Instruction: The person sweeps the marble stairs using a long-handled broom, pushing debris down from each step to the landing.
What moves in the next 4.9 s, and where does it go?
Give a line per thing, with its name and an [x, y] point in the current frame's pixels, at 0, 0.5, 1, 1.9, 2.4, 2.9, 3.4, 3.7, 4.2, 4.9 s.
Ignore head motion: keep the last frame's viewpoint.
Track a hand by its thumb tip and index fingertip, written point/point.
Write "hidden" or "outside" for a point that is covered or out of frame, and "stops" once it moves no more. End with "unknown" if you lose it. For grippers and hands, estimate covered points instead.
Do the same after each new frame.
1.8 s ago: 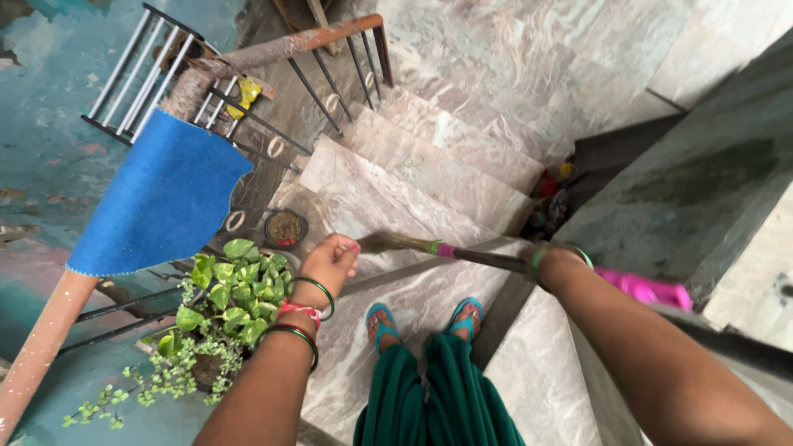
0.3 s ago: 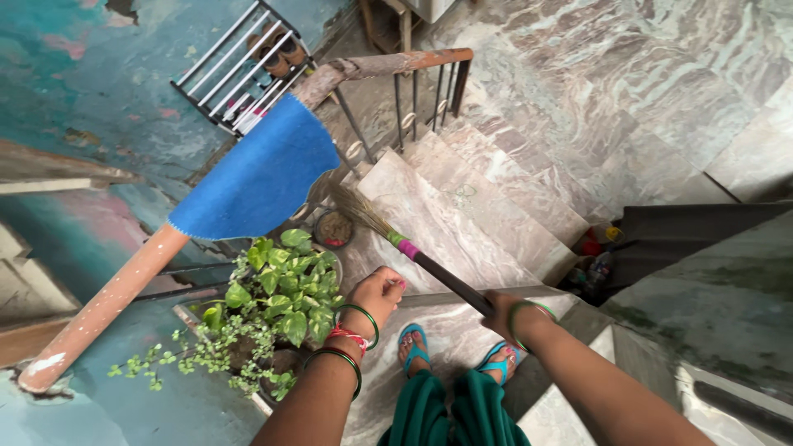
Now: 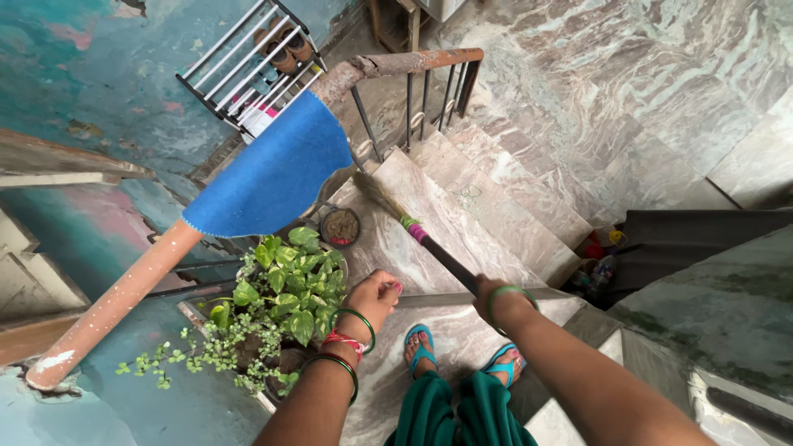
long-handled grass broom with pink grip: [449, 263] [441, 257] [468, 267] [513, 277] [463, 243] [466, 252] [464, 272] [442, 264] [440, 246] [462, 215]
left hand: [399, 288]/[397, 285] [403, 285]/[399, 283] [411, 288]/[407, 286] [449, 303]/[442, 299] [428, 296]/[421, 292] [424, 294]/[417, 292] [431, 292]/[425, 290] [424, 294]/[416, 292] [417, 295]/[412, 294] [415, 290]/[409, 288]
right hand: [477, 303]/[481, 286] [473, 299]/[478, 279] [510, 315]/[516, 303] [573, 339]/[576, 314] [493, 285]/[499, 284] [507, 299]/[511, 288] [502, 312]/[506, 301] [485, 301]/[487, 287] [498, 278]/[486, 251] [510, 236]/[489, 202]

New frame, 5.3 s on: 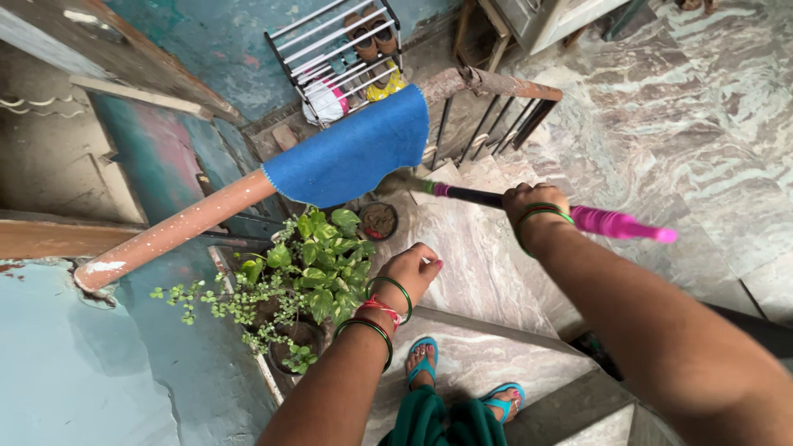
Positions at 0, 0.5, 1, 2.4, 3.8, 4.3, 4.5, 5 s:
long-handled grass broom with pink grip: [489, 199] [488, 216] [523, 282] [537, 351] [594, 391] [547, 345] [502, 338] [489, 319]
left hand: [440, 264]/[433, 262] [430, 287]/[423, 284] [466, 307]/[461, 305] [544, 354]/[532, 348] [531, 318]/[523, 314] [463, 306]/[458, 302] [433, 292]/[428, 289] [437, 313]/[432, 308]
right hand: [526, 220]/[517, 196] [530, 248]/[525, 220] [557, 325]/[568, 313] [573, 377]/[567, 358] [639, 437]/[632, 407] [573, 416]/[584, 400] [531, 399]/[542, 385] [497, 385]/[512, 373]

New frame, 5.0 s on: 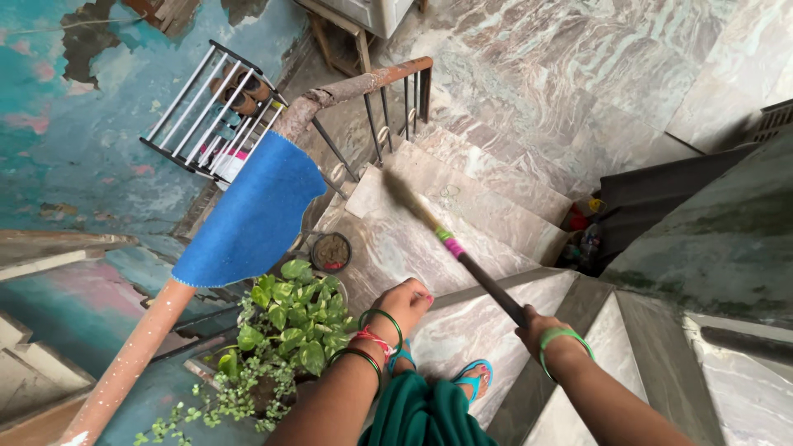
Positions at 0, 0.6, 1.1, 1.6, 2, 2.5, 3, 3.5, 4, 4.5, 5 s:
long-handled grass broom with pink grip: [481, 276] [473, 287] [457, 270] [413, 255] [435, 282] [460, 286] [440, 287] [377, 274] [448, 284] [540, 260] [443, 298]
left hand: [430, 297]/[424, 295] [448, 306]/[441, 302] [429, 273]/[435, 274] [362, 260]/[369, 262] [361, 260]/[368, 260] [369, 264]/[375, 263] [369, 274]/[376, 271] [361, 269]/[368, 268] [372, 276]/[379, 274] [395, 264]/[398, 262] [390, 278]/[393, 275]
right hand: [516, 329]/[525, 311] [491, 329]/[495, 318] [440, 278]/[433, 279] [394, 264]/[396, 267] [403, 269]/[400, 272] [435, 283]/[429, 283] [417, 292]/[414, 294] [363, 308]/[383, 287] [446, 356]/[448, 334] [582, 265]/[552, 247] [477, 307]/[462, 299]

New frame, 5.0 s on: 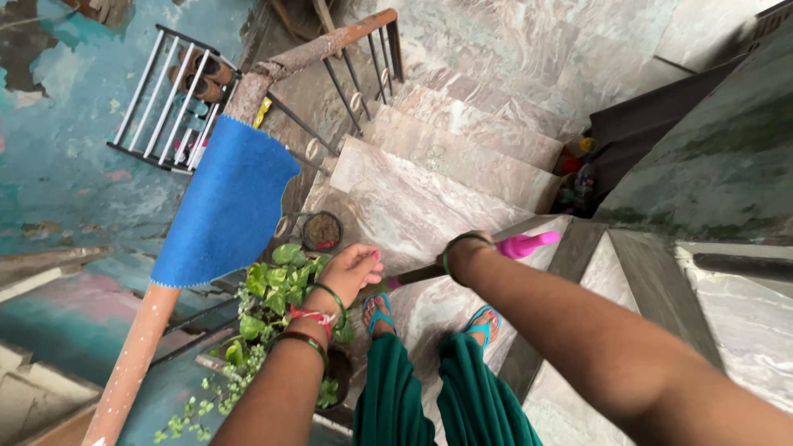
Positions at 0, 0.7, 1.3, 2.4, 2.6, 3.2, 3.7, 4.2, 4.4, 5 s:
long-handled grass broom with pink grip: [431, 273] [487, 232] [599, 215] [525, 288] [548, 270] [503, 270] [463, 251] [452, 263] [477, 300] [499, 222]
left hand: [376, 260]/[379, 256] [384, 250]/[386, 249] [417, 245]/[419, 245] [456, 258]/[453, 257] [442, 267]/[439, 267] [418, 266]/[416, 265] [394, 274]/[394, 274] [376, 274]/[379, 272] [379, 278]/[382, 277] [430, 227]/[437, 225]
right hand: [466, 277]/[451, 271] [522, 229]/[505, 225] [636, 237]/[628, 222] [571, 314]/[565, 296] [591, 295]/[582, 282] [541, 298]/[541, 280] [493, 292]/[500, 277] [479, 319]/[491, 310] [496, 358]/[512, 354] [506, 227]/[494, 238]

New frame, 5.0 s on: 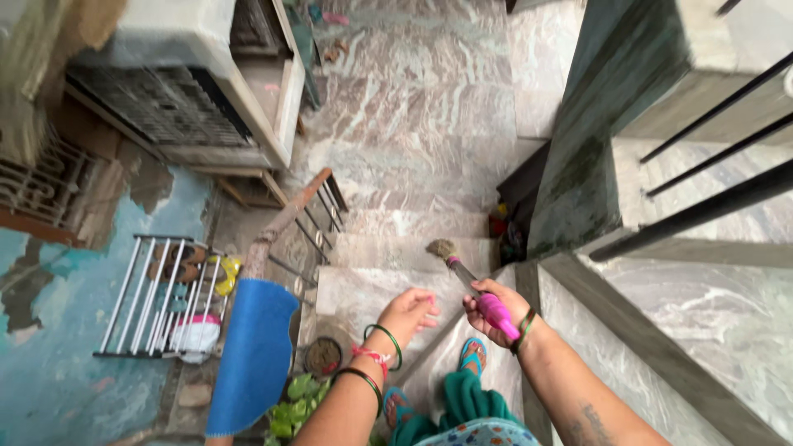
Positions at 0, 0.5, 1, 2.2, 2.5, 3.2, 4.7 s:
long-handled grass broom with pink grip: [471, 281] [481, 234] [502, 221] [454, 235] [449, 243] [417, 235] [399, 232]
left hand: [428, 300]/[432, 298] [417, 256]/[419, 258] [434, 222]/[433, 225] [368, 211]/[369, 214] [369, 208]/[371, 211] [354, 235]/[347, 233] [324, 259]/[306, 251]
right hand: [477, 283]/[473, 293] [492, 228]/[484, 238] [518, 217]/[508, 227] [488, 246]/[485, 239] [492, 254]/[490, 248] [450, 238]/[445, 236] [432, 234]/[418, 232]

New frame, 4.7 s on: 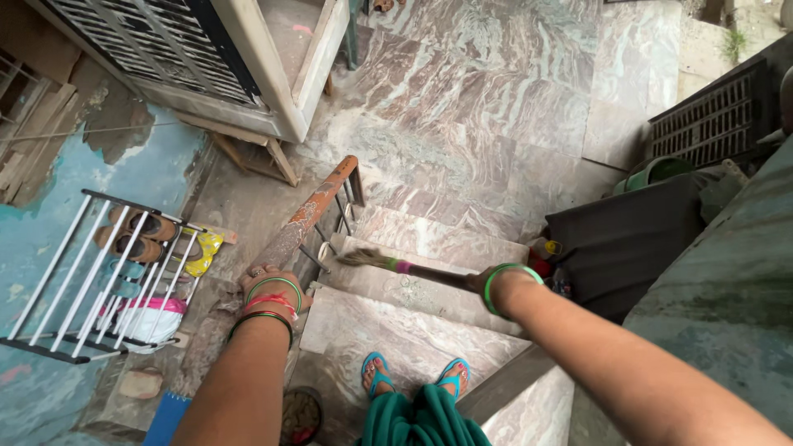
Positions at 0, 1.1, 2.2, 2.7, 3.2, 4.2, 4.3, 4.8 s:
long-handled grass broom with pink grip: [440, 276] [459, 280] [444, 271] [484, 274] [439, 270] [486, 286] [502, 284] [537, 285]
left hand: [311, 301]/[282, 278] [319, 300]/[289, 276] [368, 278]/[358, 260] [361, 279]/[360, 268] [376, 266]/[369, 268] [418, 304]/[404, 289] [419, 304]/[407, 292] [446, 292]/[431, 279]
right hand: [496, 298]/[469, 281] [501, 300]/[491, 290] [482, 288]/[466, 273] [521, 281]/[509, 268] [494, 289]/[463, 271] [535, 302]/[510, 287] [546, 297]/[520, 283] [605, 304]/[591, 291]

